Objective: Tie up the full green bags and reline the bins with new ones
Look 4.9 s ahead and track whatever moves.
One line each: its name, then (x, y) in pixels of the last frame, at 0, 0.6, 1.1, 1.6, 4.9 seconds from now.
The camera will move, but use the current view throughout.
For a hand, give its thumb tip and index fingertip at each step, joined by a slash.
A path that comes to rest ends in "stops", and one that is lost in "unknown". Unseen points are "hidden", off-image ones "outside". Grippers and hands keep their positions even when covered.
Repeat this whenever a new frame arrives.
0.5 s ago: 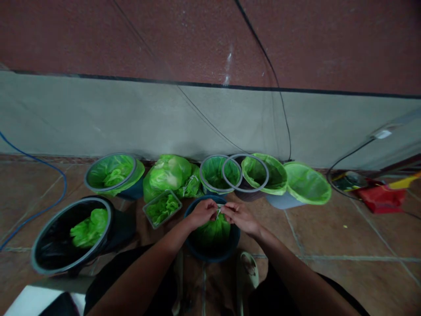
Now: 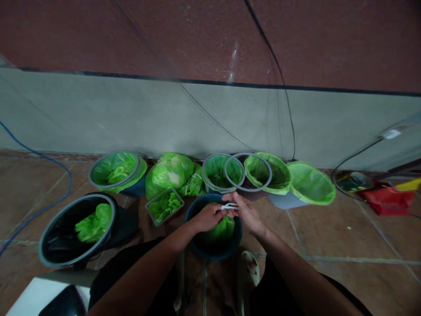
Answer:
full green drawstring bag: (218, 230) (222, 225) (220, 225) (222, 228) (169, 166)
left hand: (228, 213)/(230, 218) (223, 206)/(223, 212) (220, 215)/(219, 214) (217, 211)/(220, 208) (155, 236)/(159, 235)
right hand: (233, 194)/(223, 199) (227, 210)/(225, 215) (225, 220)/(224, 225) (223, 214)/(219, 219) (175, 180)/(175, 172)

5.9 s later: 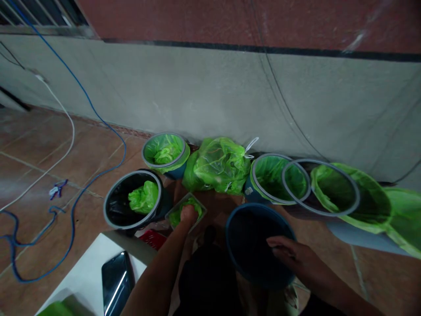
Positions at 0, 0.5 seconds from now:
left hand: (195, 211)/(195, 210) (178, 199)/(180, 199)
right hand: (273, 248)/(265, 241) (258, 232)/(250, 228)

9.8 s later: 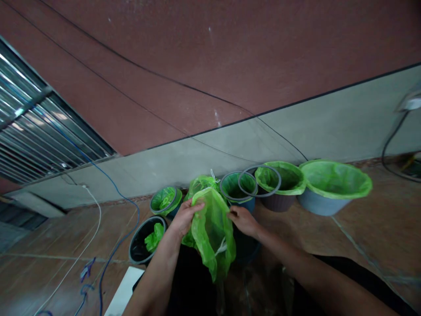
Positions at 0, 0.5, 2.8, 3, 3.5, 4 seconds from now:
empty green bin liner: (212, 230) (231, 217) (218, 211) (220, 199) (226, 194) (232, 199)
right hand: (229, 214)/(231, 219) (265, 183)/(264, 185) (284, 208)/(279, 207) (295, 200)/(293, 194) (294, 214)/(291, 206) (312, 213)/(317, 212)

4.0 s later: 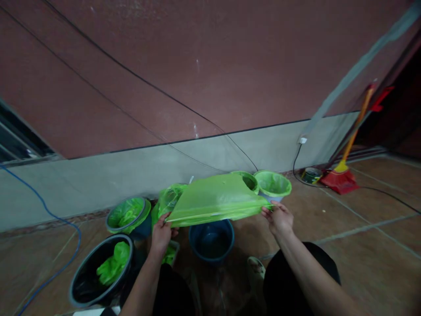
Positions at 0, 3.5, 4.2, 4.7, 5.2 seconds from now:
empty green bin liner: (216, 200) (195, 222) (202, 235) (208, 235) (211, 233)
left hand: (173, 221)/(171, 212) (177, 219)/(175, 214) (178, 225)/(177, 222) (180, 223)/(178, 217) (171, 225)/(170, 224)
right hand: (271, 204)/(273, 203) (235, 221)/(231, 214) (240, 208)/(228, 216) (236, 213)/(232, 209) (250, 211)/(246, 206)

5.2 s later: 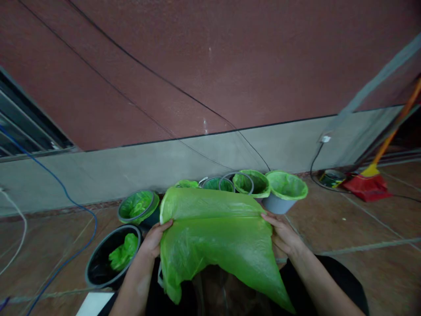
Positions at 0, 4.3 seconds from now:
left hand: (176, 223)/(176, 222) (194, 231)/(196, 230)
right hand: (260, 216)/(256, 210) (255, 263)/(244, 253)

